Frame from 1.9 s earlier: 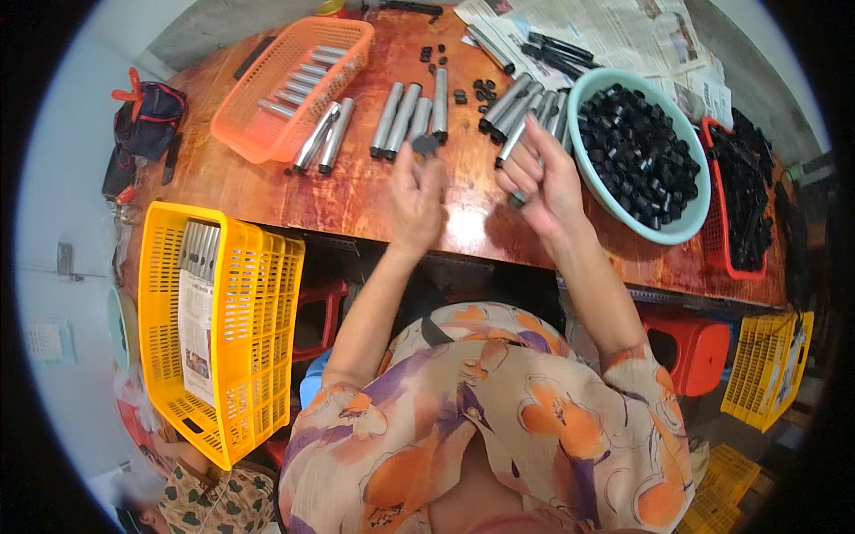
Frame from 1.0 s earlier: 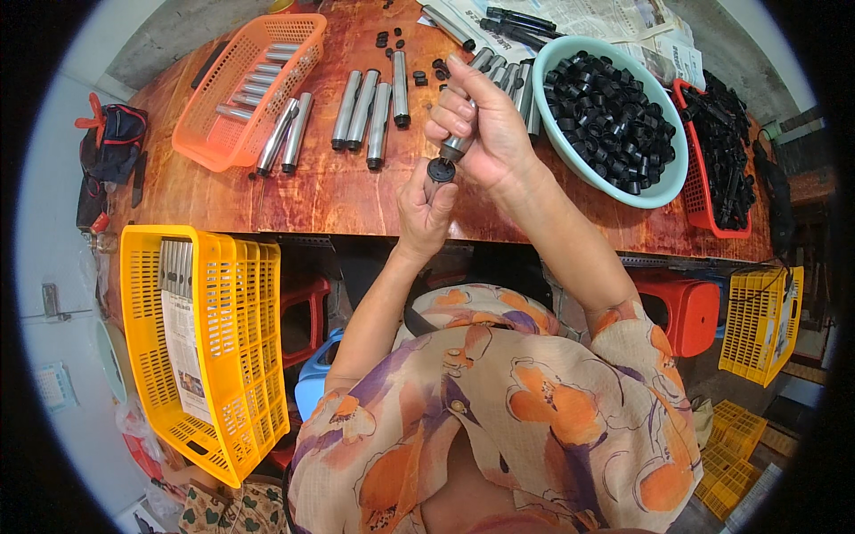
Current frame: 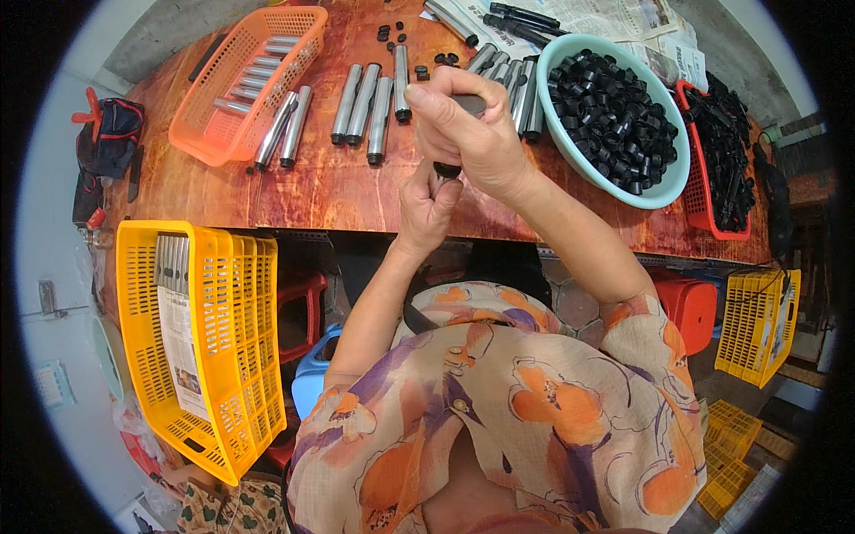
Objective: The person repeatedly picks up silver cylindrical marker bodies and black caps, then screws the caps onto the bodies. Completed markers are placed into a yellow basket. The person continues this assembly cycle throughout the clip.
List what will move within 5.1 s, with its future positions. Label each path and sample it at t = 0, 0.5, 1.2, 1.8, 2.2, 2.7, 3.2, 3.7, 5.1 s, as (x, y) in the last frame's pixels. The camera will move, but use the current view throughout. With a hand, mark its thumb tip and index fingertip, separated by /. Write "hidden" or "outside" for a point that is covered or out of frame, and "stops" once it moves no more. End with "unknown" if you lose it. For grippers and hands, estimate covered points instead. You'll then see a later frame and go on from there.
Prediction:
metal rod tool with a flat dark end: (461, 123) (465, 124) (476, 122) (481, 124) (466, 123) (467, 143) (445, 164) (459, 149) (552, 206)
silver marker body with black cap: (440, 180) (440, 181) (447, 182) (454, 178) (448, 180) (442, 195) (436, 212) (443, 203) (315, 112)
left hand: (461, 181)/(451, 156) (457, 186)/(450, 176) (459, 187)/(447, 182) (467, 180)/(453, 158) (473, 178)/(452, 158) (466, 187)/(456, 192) (462, 201)/(452, 209) (474, 199)/(465, 200) (328, 110)/(326, 102)
right hand: (417, 99)/(430, 128) (460, 55)/(478, 97) (466, 61)/(489, 100) (459, 67)/(469, 105) (418, 102)/(428, 127) (420, 119)/(430, 147) (386, 158)/(419, 178) (405, 138)/(424, 160) (549, 153)/(561, 184)

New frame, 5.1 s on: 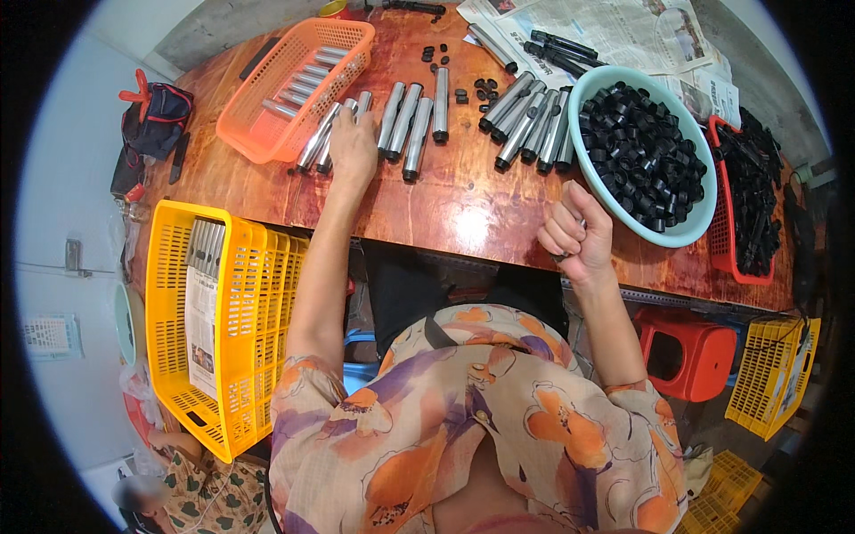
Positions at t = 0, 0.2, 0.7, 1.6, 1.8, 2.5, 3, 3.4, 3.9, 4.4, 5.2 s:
metal rod tool with a flat dark end: (572, 236) (563, 238) (549, 185) (501, 143) (500, 145) (491, 141) (497, 167) (491, 180) (509, 163) (558, 179) (533, 218)
silver marker body with black cap: (390, 117) (392, 110) (422, 140) (472, 200) (470, 200) (470, 194) (470, 221) (468, 226) (483, 219) (366, 109) (372, 111)
left hand: (370, 124)/(369, 116) (392, 108)/(383, 106) (436, 147)/(431, 149) (489, 206)/(473, 201) (489, 207)/(473, 204) (488, 202)/(475, 194) (502, 243)/(500, 216) (499, 227)/(489, 225) (503, 221)/(497, 218) (385, 129)/(367, 124) (413, 112)/(394, 102)
right hand: (574, 184)/(582, 215) (562, 186)/(572, 217) (549, 124)/(561, 163) (499, 80)/(508, 110) (496, 80)/(508, 112) (456, 104)/(463, 130) (458, 176)/(479, 197) (443, 173)/(445, 185) (474, 130)/(486, 159) (563, 121)/(573, 158) (527, 165)/(536, 188)

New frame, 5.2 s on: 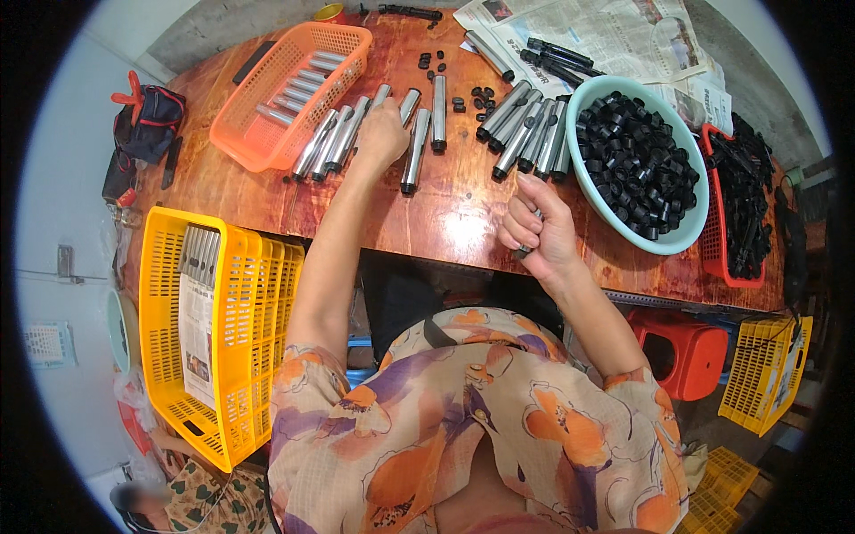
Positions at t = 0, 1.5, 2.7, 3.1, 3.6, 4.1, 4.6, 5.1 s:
metal rod tool with a flat dark end: (532, 228) (498, 158) (497, 163) (491, 192) (487, 191) (522, 195) (558, 228) (557, 237)
silver marker body with black cap: (402, 117) (462, 211) (465, 217) (464, 241) (464, 242) (474, 244) (385, 135) (390, 134)
left hand: (410, 119)/(392, 109) (470, 222)/(471, 205) (480, 223)/(466, 219) (497, 248)/(495, 232) (496, 252)/(491, 243) (484, 255)/(476, 236) (388, 146)/(380, 126) (421, 139)/(407, 124)
right hand: (526, 177)/(535, 199) (489, 97)/(509, 134) (463, 131)/(470, 155) (451, 195)/(463, 211) (440, 190)/(445, 201) (513, 139)/(522, 177) (562, 167)/(569, 206) (561, 176)/(570, 214)

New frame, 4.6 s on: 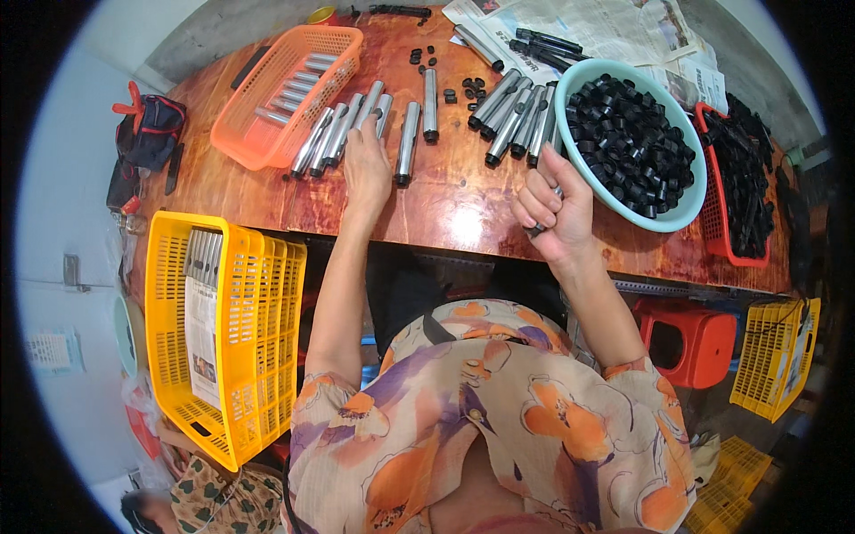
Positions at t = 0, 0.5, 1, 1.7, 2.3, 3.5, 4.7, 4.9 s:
metal rod tool with a flat dark end: (550, 207) (550, 216) (529, 203) (512, 148) (505, 152) (500, 158) (514, 161) (523, 166)
silver marker body with black cap: (407, 143) (412, 131) (419, 155) (471, 201) (472, 198) (470, 203) (481, 210) (483, 212)
left hand: (382, 140)/(373, 120) (415, 132)/(400, 118) (434, 153)/(434, 156) (486, 207)/(480, 192) (485, 205)/(476, 200) (493, 208)/(487, 196) (513, 213)/(502, 199) (510, 220)/(502, 199)
right hand: (551, 147)/(561, 184) (551, 156)/(562, 193) (529, 144)/(541, 180) (517, 85)/(524, 118) (508, 89)/(513, 115) (462, 132)/(472, 154) (484, 131)/(508, 163) (491, 138)/(513, 170)

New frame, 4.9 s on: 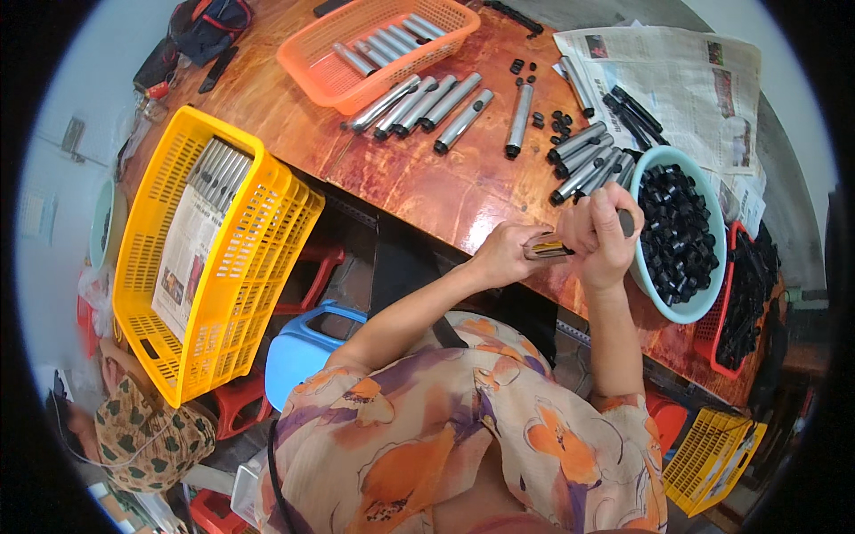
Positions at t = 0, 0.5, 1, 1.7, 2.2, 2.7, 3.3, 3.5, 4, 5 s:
metal rod tool with a flat dark end: (613, 228) (628, 245) (572, 272) (569, 275) (580, 257) (591, 185) stops
silver marker body with black cap: (548, 247) (517, 215) (481, 136) (469, 131) stops
silver marker body with black cap: (518, 120) (518, 120) (518, 120) (519, 109) (534, 179) (533, 214) stops
left hand: (552, 259)/(553, 237) (519, 227)/(506, 204) (481, 154)/(493, 129) (519, 120)/(510, 95) (534, 192)/(532, 191) (537, 224)/(524, 224) (544, 229)/(522, 228) (542, 229)/(519, 229) (536, 223)/(522, 226) (534, 222)/(526, 228)
right hand: (599, 192)/(602, 226) (656, 208)/(644, 238) (591, 235)/(585, 260) (587, 238)/(583, 265) (601, 220)/(591, 245) (620, 133)/(604, 158) (614, 129)/(595, 151) (613, 129)/(596, 152) (591, 135)/(586, 156) (599, 130)/(591, 151)

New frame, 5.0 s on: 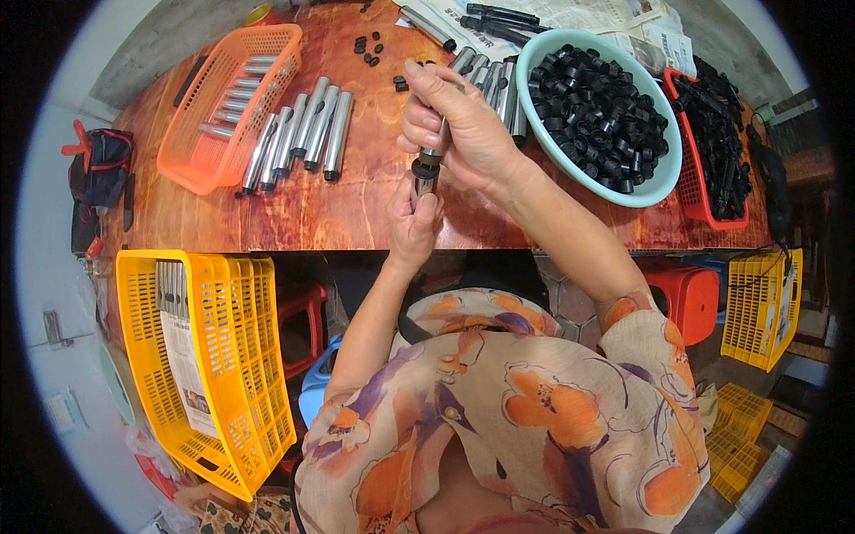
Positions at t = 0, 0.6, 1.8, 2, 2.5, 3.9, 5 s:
metal rod tool with a flat dark end: (440, 125) (441, 121) (476, 142) (497, 140) (483, 127) (480, 179) (486, 178)
silver marker body with black cap: (422, 183) (423, 184) (448, 197) (472, 184) (377, 227) (192, 320) (225, 313)
left hand: (428, 191)/(432, 196) (437, 192)/(430, 178) (466, 197)/(459, 186) (474, 199)/(462, 194) (401, 246)/(389, 227) (192, 309)/(201, 310) (239, 341)/(229, 339)
right hand: (419, 69)/(429, 94) (400, 95)/(415, 118) (445, 104)/(466, 141) (474, 102)/(489, 133) (449, 128)/(469, 138) (456, 170)/(476, 176) (463, 168)/(479, 172)

